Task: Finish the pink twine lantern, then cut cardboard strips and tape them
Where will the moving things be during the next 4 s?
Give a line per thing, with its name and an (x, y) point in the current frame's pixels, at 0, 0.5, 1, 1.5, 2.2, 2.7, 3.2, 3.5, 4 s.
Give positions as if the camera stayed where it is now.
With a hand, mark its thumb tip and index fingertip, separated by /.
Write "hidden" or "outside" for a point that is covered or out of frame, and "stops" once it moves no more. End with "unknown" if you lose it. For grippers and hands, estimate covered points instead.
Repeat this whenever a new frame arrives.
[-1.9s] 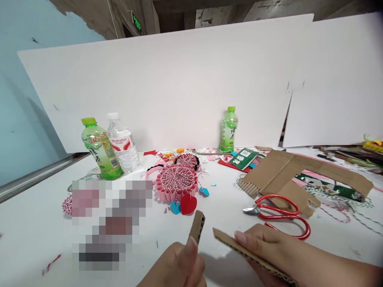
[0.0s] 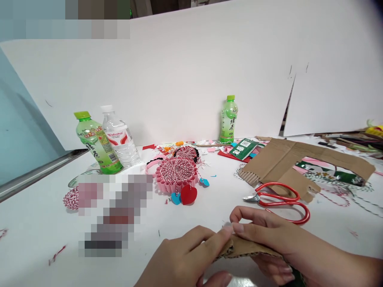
long brown and green cardboard strip: (251, 250) (253, 260) (253, 238) (243, 216) (244, 230) (264, 244) (275, 256) (276, 259) (246, 222)
left hand: (225, 277)/(235, 228) (230, 269)/(232, 249) (206, 231)/(207, 249) (216, 220)/(210, 231) (211, 216)/(210, 225) (208, 219)/(207, 230) (210, 221)/(207, 232) (210, 222)/(217, 226) (206, 216)/(213, 229)
right hand: (224, 221)/(239, 232) (223, 230)/(237, 241) (250, 265)/(227, 240) (247, 279)/(237, 284) unknown

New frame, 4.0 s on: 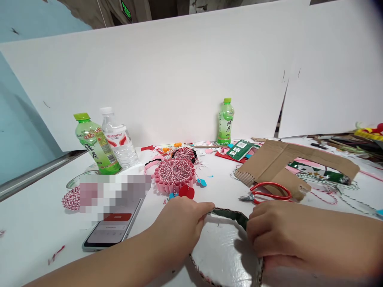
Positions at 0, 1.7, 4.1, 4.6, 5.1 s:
long brown and green cardboard strip: (239, 218) (224, 217) (232, 224) (240, 231) (250, 238)
white tape roll: (82, 179) (82, 179) hidden (223, 214) (221, 225)
left hand: (202, 215)/(209, 227) (194, 230)/(205, 224) (81, 134)/(74, 150) (223, 255)/(218, 247) (220, 239)/(218, 239)
right hand: (266, 271)/(273, 277) (243, 284)/(223, 254) (231, 232)/(219, 226) unknown

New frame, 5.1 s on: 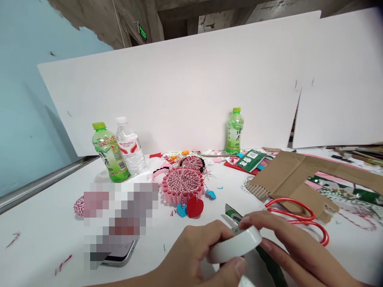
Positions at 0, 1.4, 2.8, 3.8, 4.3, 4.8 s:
long brown and green cardboard strip: (272, 267) (269, 251) stops
white tape roll: (235, 245) (239, 218) (233, 215) (225, 238) (231, 242) (224, 240)
left hand: (240, 267)/(237, 265) (214, 202)/(213, 221) (237, 247)/(235, 262) outside/(245, 277) outside (254, 272)/(233, 280)
right hand: (260, 248)/(245, 227) (263, 219)/(248, 209) (269, 210)/(255, 213) unknown

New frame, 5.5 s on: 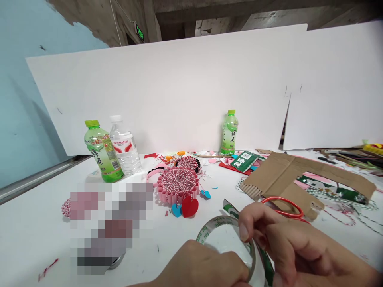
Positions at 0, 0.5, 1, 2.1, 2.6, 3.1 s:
long brown and green cardboard strip: (267, 267) (267, 267) (267, 267) (269, 259) (255, 258) (261, 273)
white tape roll: hidden (229, 250) (225, 231) (231, 191) (229, 188) (229, 188)
left hand: outside outside (233, 235)/(218, 276) unknown

